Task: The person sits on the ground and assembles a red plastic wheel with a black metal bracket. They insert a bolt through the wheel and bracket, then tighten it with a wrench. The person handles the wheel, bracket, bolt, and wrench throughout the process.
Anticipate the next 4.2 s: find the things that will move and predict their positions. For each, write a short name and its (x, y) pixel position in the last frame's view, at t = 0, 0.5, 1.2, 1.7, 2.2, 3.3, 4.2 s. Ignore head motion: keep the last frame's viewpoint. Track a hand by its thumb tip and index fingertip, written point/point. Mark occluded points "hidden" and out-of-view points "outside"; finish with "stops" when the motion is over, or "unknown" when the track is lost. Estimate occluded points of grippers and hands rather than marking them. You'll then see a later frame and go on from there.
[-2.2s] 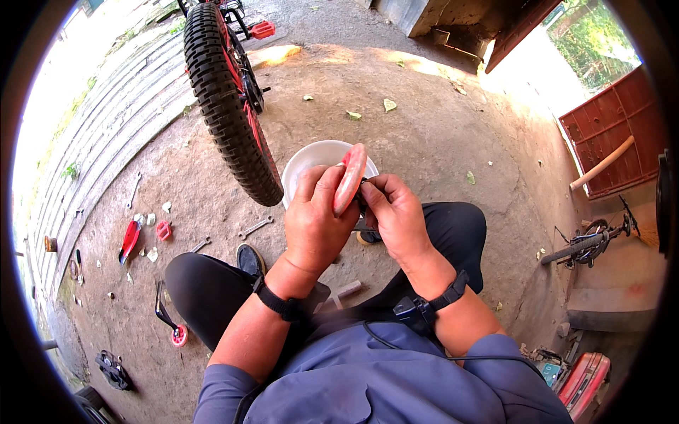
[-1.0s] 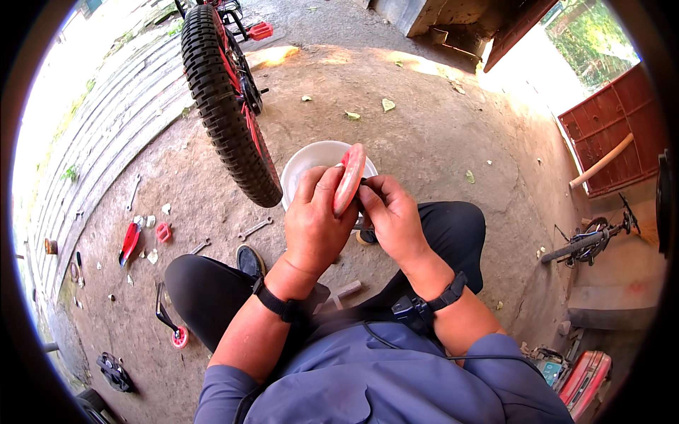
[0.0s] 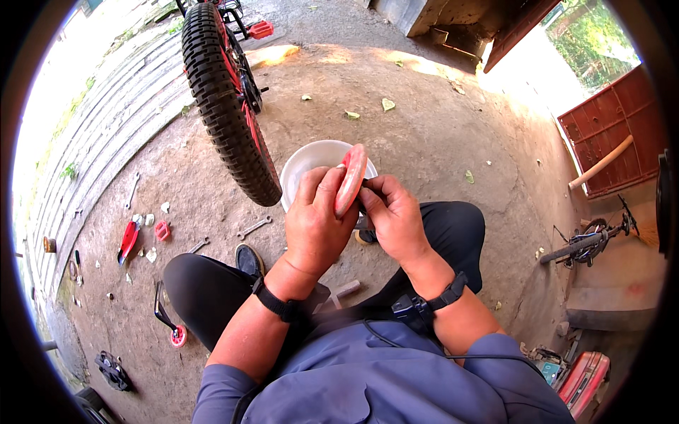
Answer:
red plastic training wheel: (350, 180) (350, 183) (354, 187) (366, 184) (377, 178) (384, 184) (381, 189)
black metal bracket: (363, 212) (364, 212) (347, 243) (347, 231) (359, 208) (367, 215) (363, 217)
left hand: (344, 202)/(348, 165) (346, 204)/(345, 169) (348, 211)/(334, 172) (351, 202)/(329, 173) (371, 218)/(360, 217) (378, 229)/(372, 229) (373, 226)/(367, 228)
right hand: (363, 192)/(361, 195) (365, 194)/(359, 196) (363, 214)/(358, 171) (372, 204)/(372, 173) (380, 196)/(382, 165) (381, 212)/(387, 170) (382, 215)/(384, 175)

